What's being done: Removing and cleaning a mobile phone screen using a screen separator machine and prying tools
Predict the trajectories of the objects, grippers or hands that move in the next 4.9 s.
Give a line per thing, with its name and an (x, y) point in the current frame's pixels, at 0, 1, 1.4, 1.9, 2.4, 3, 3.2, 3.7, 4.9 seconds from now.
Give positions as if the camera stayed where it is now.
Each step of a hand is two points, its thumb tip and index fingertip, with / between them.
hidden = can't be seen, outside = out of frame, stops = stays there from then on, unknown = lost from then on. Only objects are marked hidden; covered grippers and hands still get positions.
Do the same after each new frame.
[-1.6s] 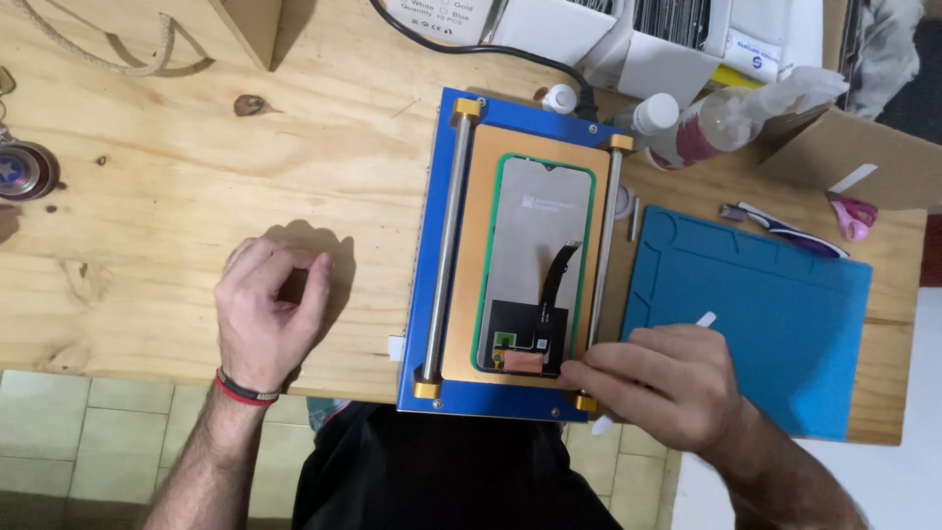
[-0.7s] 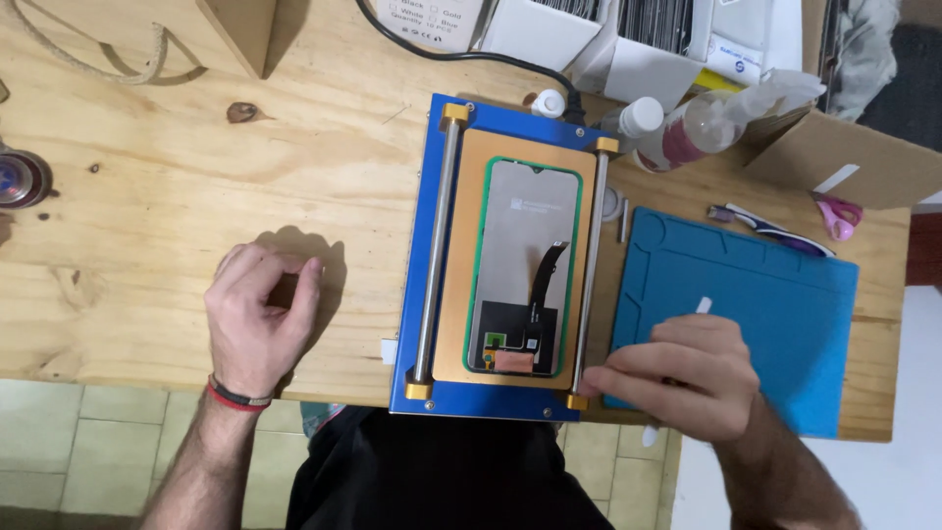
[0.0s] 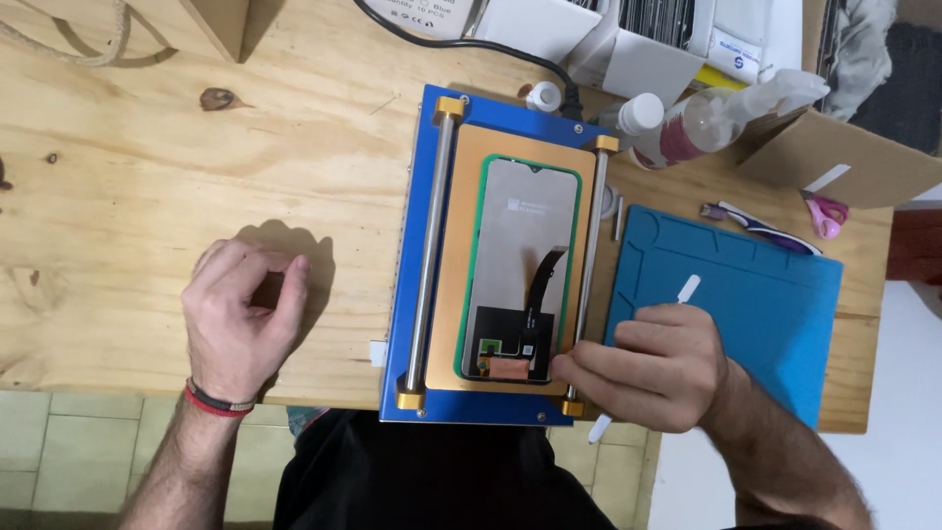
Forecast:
phone screen with flex cable: (520, 271) (515, 271) (515, 271) (515, 271) (515, 271) (515, 271) (515, 271) (509, 269) (509, 251)
black and yellow pry tool: (645, 359) (678, 412) (691, 433) (763, 353) (648, 390) (643, 387) (645, 389) (631, 397) (757, 326)
green perforated rubber mat: (518, 271) (513, 270) (513, 270) (513, 270) (513, 270) (513, 270) (513, 270) (508, 269) (509, 253)
left hand: (302, 256)/(293, 275) (296, 260)/(290, 284) (299, 258)/(292, 282) (297, 259)/(290, 283) (302, 255)/(291, 279) (302, 255)/(294, 278) (302, 258)/(295, 280) (301, 256)/(294, 279) (309, 267)/(312, 282)
right hand: (565, 367)/(558, 373) (808, 508)/(790, 451) (607, 411)/(606, 399) (819, 340)/(768, 331) (657, 399)/(636, 378) (658, 397)/(636, 376) (658, 399)/(636, 375) (639, 405)/(618, 383) (744, 306)/(717, 314)

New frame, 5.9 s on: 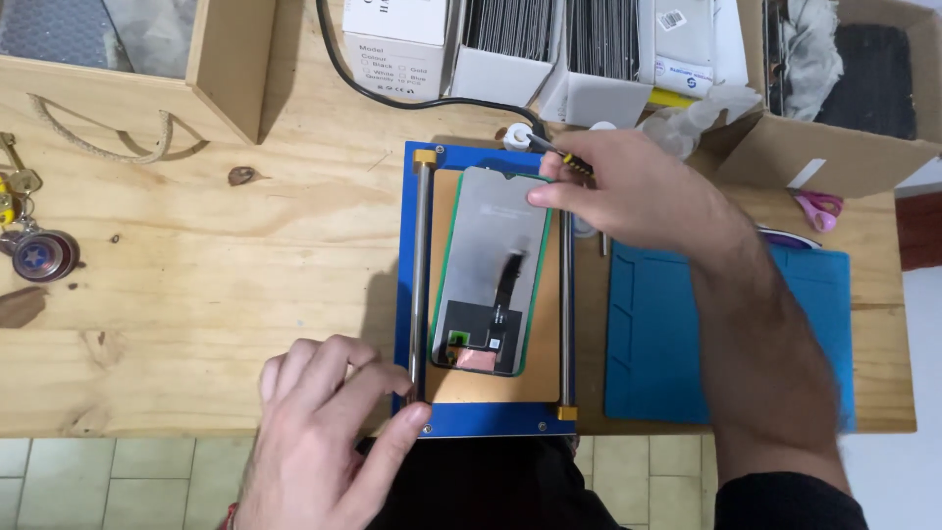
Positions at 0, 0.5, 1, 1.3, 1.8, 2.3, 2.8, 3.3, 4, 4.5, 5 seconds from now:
phone screen with flex cable: (492, 271) (494, 274) (493, 277) (494, 279) (501, 277) (516, 270) (783, 127) (713, 342) (653, 320) stops
black and yellow pry tool: (586, 171) (580, 288) (597, 308) (593, 320) (652, 320) (540, 157) (850, 23) (784, 299) (771, 309) (624, 310) (614, 323)
green perforated rubber mat: (492, 272) (493, 275) (497, 279) (497, 279) (497, 279) (497, 279) (497, 279) (501, 288) stops
left hand: (421, 411)/(408, 390) (462, 424)/(421, 389) (461, 403)/(426, 390) (462, 374)/(466, 365) (502, 401)/(504, 369) (540, 346)/(511, 344) (439, 229)/(414, 197) (494, 367)/(496, 245) (494, 379)/(494, 241) (499, 369)/(501, 236) (510, 371)/(499, 231)
right hand: (532, 197)/(559, 204) (512, 311)/(493, 267) (519, 339)/(527, 340) (518, 349)/(525, 354) (547, 341)/(555, 349) (520, 253)/(441, 232) (748, 115)/(734, 111) (741, 305)/(733, 280) (691, 293)/(706, 282) (535, 369)/(530, 253) (534, 375)/(534, 250)

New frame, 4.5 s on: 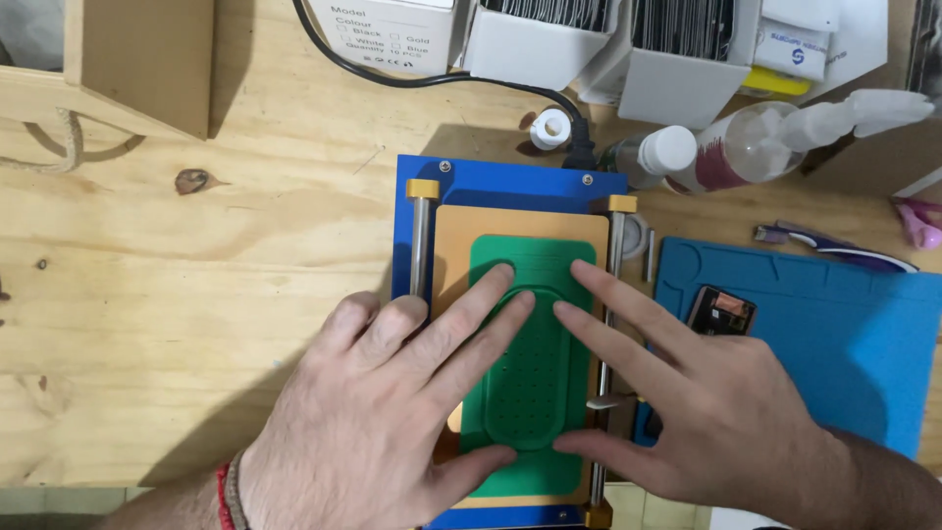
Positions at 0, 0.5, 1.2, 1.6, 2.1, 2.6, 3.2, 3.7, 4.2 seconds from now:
phone screen with flex cable: (701, 353) (701, 353) (701, 353) (699, 361) (689, 363) (739, 396) (693, 400) (532, 362) (519, 354)
black and yellow pry tool: (684, 400) (671, 421) (903, 385) (802, 318) (774, 299) (892, 356) outside (691, 200) hidden
left hand: (513, 461)/(524, 298) (528, 479)/(521, 296) (318, 478)/(260, 319) (246, 392)/(195, 349) (208, 421)/(134, 385) (224, 423)/(150, 401) (219, 449)/(146, 438) (174, 443)/(100, 436) (175, 455)/(113, 461)
right hand: (558, 452)/(561, 308) (557, 461)/(566, 309) (799, 323)/(807, 307) (735, 325)/(754, 300) (709, 336)/(738, 297) (807, 368)/(796, 365) (834, 353)/(787, 302) (624, 273)/(597, 230) unknown

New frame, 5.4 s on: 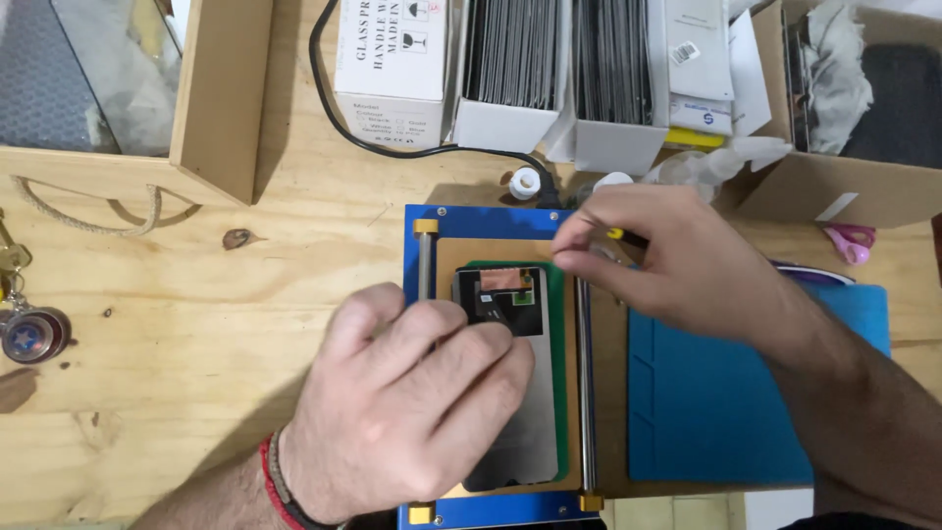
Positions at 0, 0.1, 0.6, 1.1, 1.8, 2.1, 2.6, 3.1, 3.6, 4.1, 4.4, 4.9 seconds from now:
phone screen with flex cable: (506, 377) (511, 378) (557, 437) (818, 411) (544, 392) (543, 396) (531, 382) (520, 377) (514, 380) (515, 383) (515, 381) (517, 375)
black and yellow pry tool: (633, 241) (618, 240) (693, 319) (692, 301) (691, 278) (659, 276) (646, 258) (604, 239) (605, 238) (648, 290) (674, 322) (643, 330)
left hand: (512, 342)/(519, 351) (525, 333)/(527, 344) (581, 519)/outside (506, 455)/(500, 328) (491, 454)/(475, 458) (490, 463)/(473, 472) (473, 455)/(433, 398) (463, 429)/(433, 373) (451, 427)/(423, 371) (453, 419)/(450, 357) (463, 416)/(469, 319) (463, 408)/(477, 305)
right hand: (554, 265)/(559, 262) (546, 265)/(543, 258) (605, 397)/(601, 400) (875, 426)/(886, 417) (597, 335)/(591, 315) (574, 341)/(572, 322) (558, 308)/(559, 285) (524, 285)/(541, 269) (531, 281)/(547, 260) unknown

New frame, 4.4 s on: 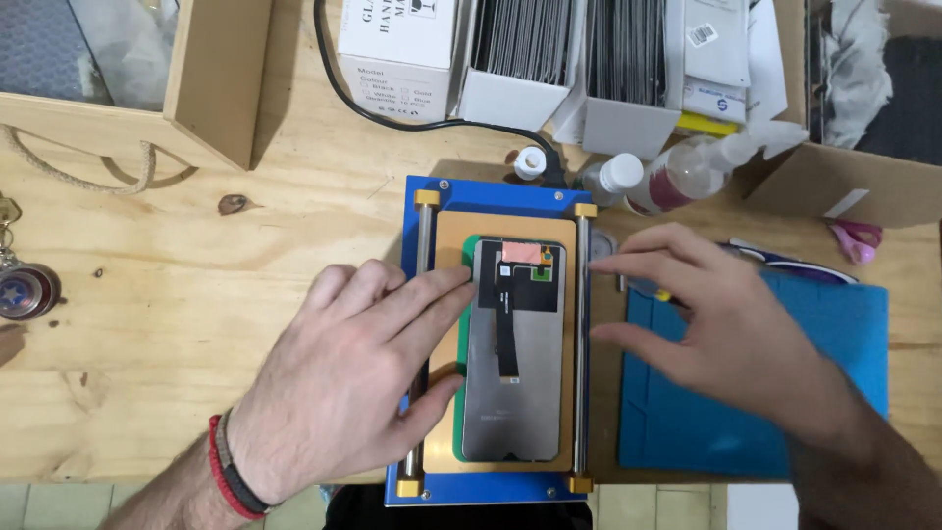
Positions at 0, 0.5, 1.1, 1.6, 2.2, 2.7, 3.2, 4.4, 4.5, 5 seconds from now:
black and yellow pry tool: (677, 300) (646, 307) (636, 313) (635, 310) (634, 307) (630, 308) (630, 314) (616, 387) (616, 390) (602, 441)
left hand: (459, 384)/(470, 286) (460, 376)/(478, 273) (454, 384)/(483, 269) (460, 381)/(478, 266) (464, 391)/(473, 282) (472, 402)/(470, 282) (468, 404)/(468, 280) (502, 404)/(520, 316) (501, 404)/(521, 321) (511, 402)/(511, 323)
right hand: (600, 336)/(591, 266) (571, 351)/(563, 259) (563, 352)/(555, 271) (565, 350)/(557, 273) (561, 355)/(562, 278) (557, 359)/(558, 280) (555, 357)/(555, 275) (554, 378)/(545, 364) (553, 381)/(543, 366) (539, 425)/(521, 405)

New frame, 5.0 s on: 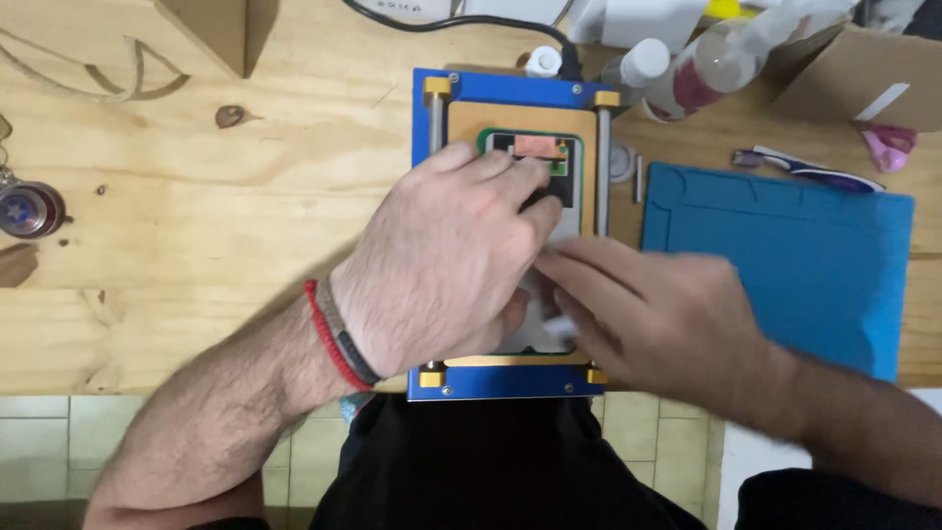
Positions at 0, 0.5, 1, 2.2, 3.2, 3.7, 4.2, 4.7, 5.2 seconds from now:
black and yellow pry tool: (626, 324) (520, 435) hidden (811, 230) (756, 138) (703, 246) (640, 287) (773, 260) (716, 136)
left hand: (530, 300)/(530, 219) (505, 258)/(517, 249) (300, 361)/(318, 332) (291, 248)/(291, 302) (344, 103)/(322, 166) (345, 97)/(321, 159) (346, 98)/(322, 159) (353, 107)/(325, 166) (360, 108)/(329, 164)
right hand: (561, 313)/(542, 295) (426, 401)/(460, 393) (617, 492)/(617, 460) (789, 196)/(778, 239) (759, 124)/(746, 124) (733, 239)/(723, 224) (631, 290)/(625, 272) (873, 251)/(782, 243) (745, 121)/(746, 122)

